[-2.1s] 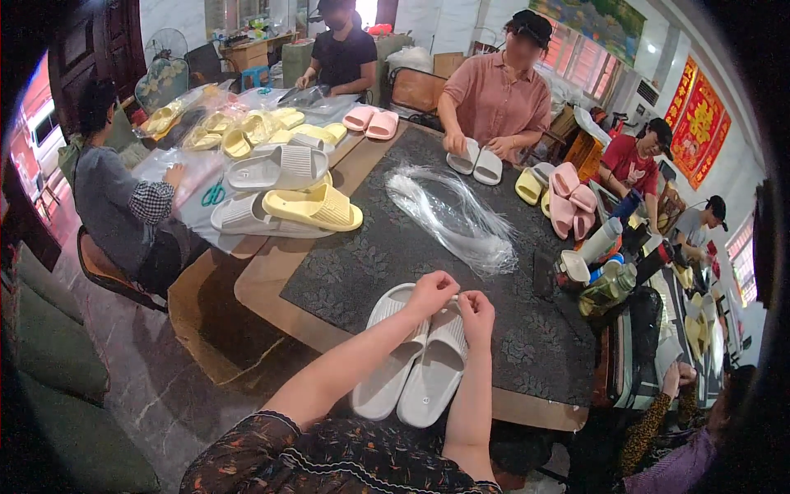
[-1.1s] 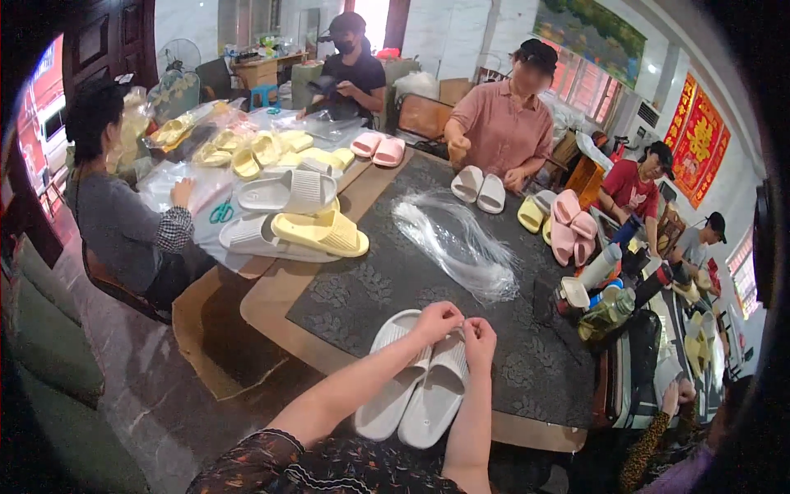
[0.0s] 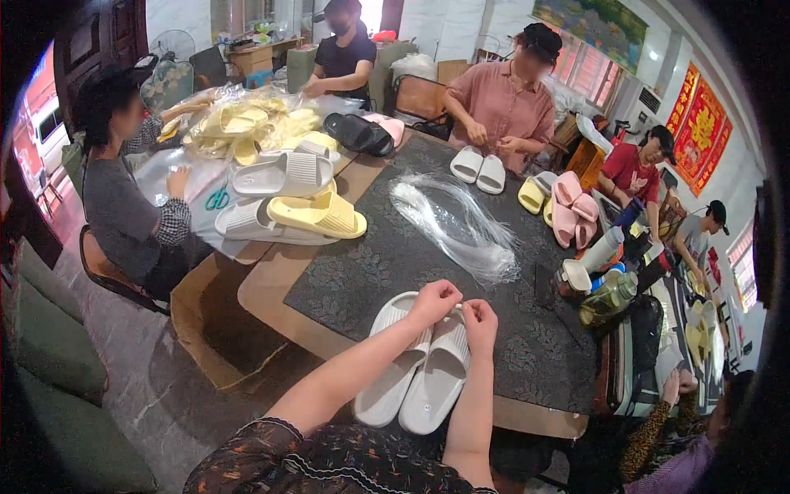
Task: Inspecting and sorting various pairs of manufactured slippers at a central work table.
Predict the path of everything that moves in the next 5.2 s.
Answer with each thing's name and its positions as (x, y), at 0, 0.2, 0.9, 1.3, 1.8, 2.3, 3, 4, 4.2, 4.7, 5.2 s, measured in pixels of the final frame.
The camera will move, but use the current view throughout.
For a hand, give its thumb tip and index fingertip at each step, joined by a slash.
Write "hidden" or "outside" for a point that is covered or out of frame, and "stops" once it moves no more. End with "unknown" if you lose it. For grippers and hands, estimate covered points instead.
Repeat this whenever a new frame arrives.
light gray slipper: (389, 361) (389, 361) (389, 361) (389, 361) (389, 361) (389, 361) (392, 362) (392, 354) (392, 353) (478, 370) (547, 366)
light gray slipper: (436, 373) (436, 373) (436, 373) (436, 373) (436, 373) (436, 373) (447, 361) (445, 355) (446, 355) (524, 373) (579, 371)
light gray slipper: (295, 158) (295, 158) (295, 158) (295, 158) (295, 158) (295, 158) (295, 158) (296, 160) (306, 138) (391, 255) (408, 281)
light gray slipper: (281, 177) (281, 177) (281, 177) (281, 177) (281, 177) (281, 177) (281, 177) (283, 176) (306, 151) (438, 288) (423, 362)
thin clear plastic string: (462, 303) (463, 302) (463, 303) (461, 303) (463, 302) (465, 302) (451, 287) hidden hidden hidden hidden
left hand: (457, 293)/(456, 293) (459, 293)/(456, 295) (459, 293)/(457, 295) (458, 294)/(456, 295) (459, 294)/(457, 295) (460, 293)/(457, 295) (449, 276)/(450, 279) (303, 187)/(299, 182) (294, 154)/(296, 145) (400, 334)/(414, 288) (404, 294)/(412, 271)
right hand: (465, 306)/(465, 306) (468, 305)/(468, 306) (467, 306)/(466, 306) (465, 305)/(465, 307) (467, 305)/(467, 306) (470, 304)/(470, 304) (415, 353)/(440, 360) (419, 352)/(433, 352) (421, 354)/(433, 354) (507, 368)/(516, 369) (538, 362)/(562, 351)

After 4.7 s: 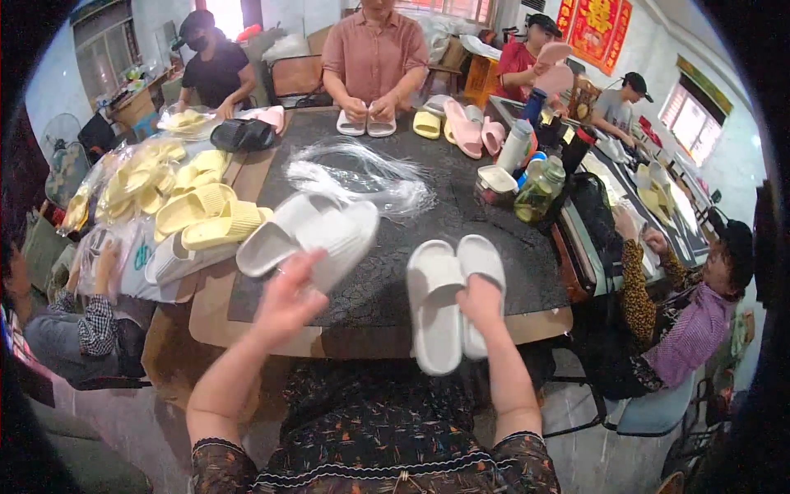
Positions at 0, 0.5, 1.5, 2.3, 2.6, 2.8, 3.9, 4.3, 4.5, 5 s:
light gray slipper: (434, 305) (495, 273) (479, 277) stops
light gray slipper: (481, 290) (531, 266) (498, 261) stops
light gray slipper: (284, 232) (322, 249) (339, 318) (341, 326) stops
light gray slipper: (342, 243) (369, 319) (386, 314) stops
thin clear plastic string: hidden hidden hidden (362, 249) (373, 249) (384, 245) (378, 253) stops
left hand: (324, 302)/(320, 253) (323, 263)/(321, 238) (336, 283)/(325, 269) (352, 234)/(353, 233) (362, 244)/(361, 244) (370, 252)/(369, 250) (372, 256)/(370, 253) (371, 251)/(371, 248) (367, 247)/(367, 244) (372, 252)/(371, 249)
right hand: (461, 292)/(471, 290) (486, 275)/(507, 256) (400, 303)/(397, 270) (376, 262)/(381, 260) (384, 251)/(382, 254) (399, 242)/(397, 245) (387, 250)/(387, 252) stops

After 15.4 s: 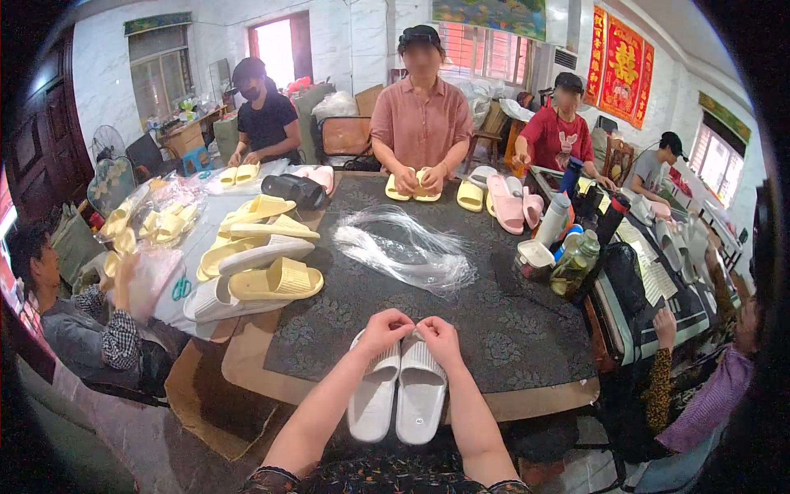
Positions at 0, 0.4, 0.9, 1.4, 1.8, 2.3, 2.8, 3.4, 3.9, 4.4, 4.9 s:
light gray slipper: (374, 389) (374, 389) (374, 389) (374, 389) (374, 389) (374, 389) (374, 389) (378, 380) (375, 381) (373, 380) (468, 364)
light gray slipper: (421, 388) (421, 388) (421, 388) (421, 388) (421, 388) (421, 388) (421, 385) (425, 372) (424, 374) (422, 374) (509, 357)
yellow slipper: (259, 209) (259, 209) (259, 209) (259, 209) (259, 209) (259, 209) (259, 209) (259, 209) (262, 208) (252, 173) (262, 212)
yellow slipper: (274, 228) (274, 228) (274, 228) (274, 228) (274, 228) (274, 228) (274, 228) (274, 228) (277, 229) (259, 205) (285, 227)
thin clear plastic string: (415, 326) (418, 322) (417, 327) (417, 322) (416, 327) (418, 326) (402, 311) hidden hidden hidden hidden
left hand: (412, 326)/(410, 324) (409, 323)/(408, 321) (412, 326)/(410, 323) (410, 322)/(408, 321) (410, 327)/(408, 325) (413, 326)/(411, 323) (397, 307)/(394, 308) (342, 283)/(327, 256) (256, 233)/(256, 216) (257, 226)/(247, 220) (273, 296)/(258, 288)
right hand: (422, 326)/(421, 328) (425, 324)/(425, 326) (423, 328)/(423, 329) (426, 323)/(425, 325) (421, 327)/(422, 328) (426, 324)/(427, 326) (411, 365)/(425, 368) (397, 369)/(415, 367) (393, 373)/(412, 372) (392, 372)/(410, 370) (490, 354)/(499, 354)

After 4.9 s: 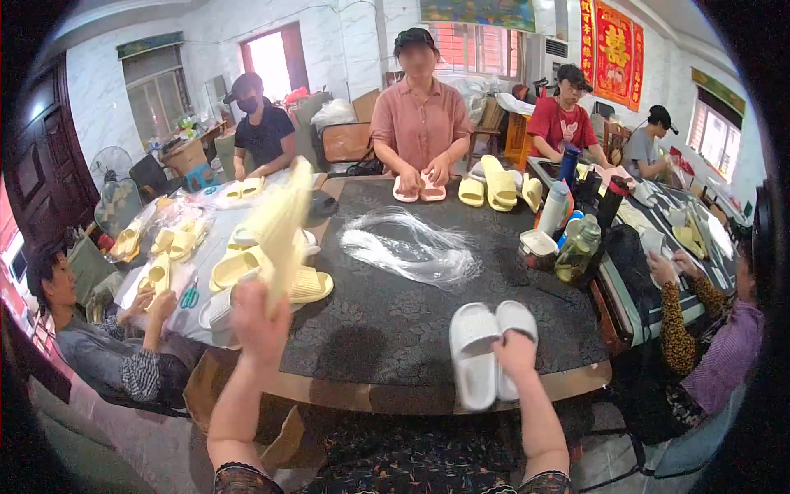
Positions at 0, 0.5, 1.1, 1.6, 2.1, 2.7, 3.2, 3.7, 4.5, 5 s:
light gray slipper: (475, 356) (522, 326) (528, 337) stops
light gray slipper: (516, 346) (558, 326) stops
yellow slipper: (265, 222) (340, 349) (356, 350) (391, 379) stops
yellow slipper: (288, 235) (417, 348) (417, 359) (434, 371) stops
left hand: (281, 300)/(267, 293) (419, 383)/(410, 376) (370, 340)/(353, 324) (416, 334)/(399, 323) (418, 318)/(415, 321) (411, 315)/(412, 318) (415, 322)/(415, 320) (415, 318)/(415, 316) (412, 313)/(412, 312) (414, 318)/(414, 319)
right hand: (496, 344)/(506, 344) (513, 338)/(536, 323) (433, 357)/(437, 329) (447, 358)/(446, 335) (440, 353)/(448, 335) (437, 309)/(435, 312) (428, 316)/(427, 317) stops

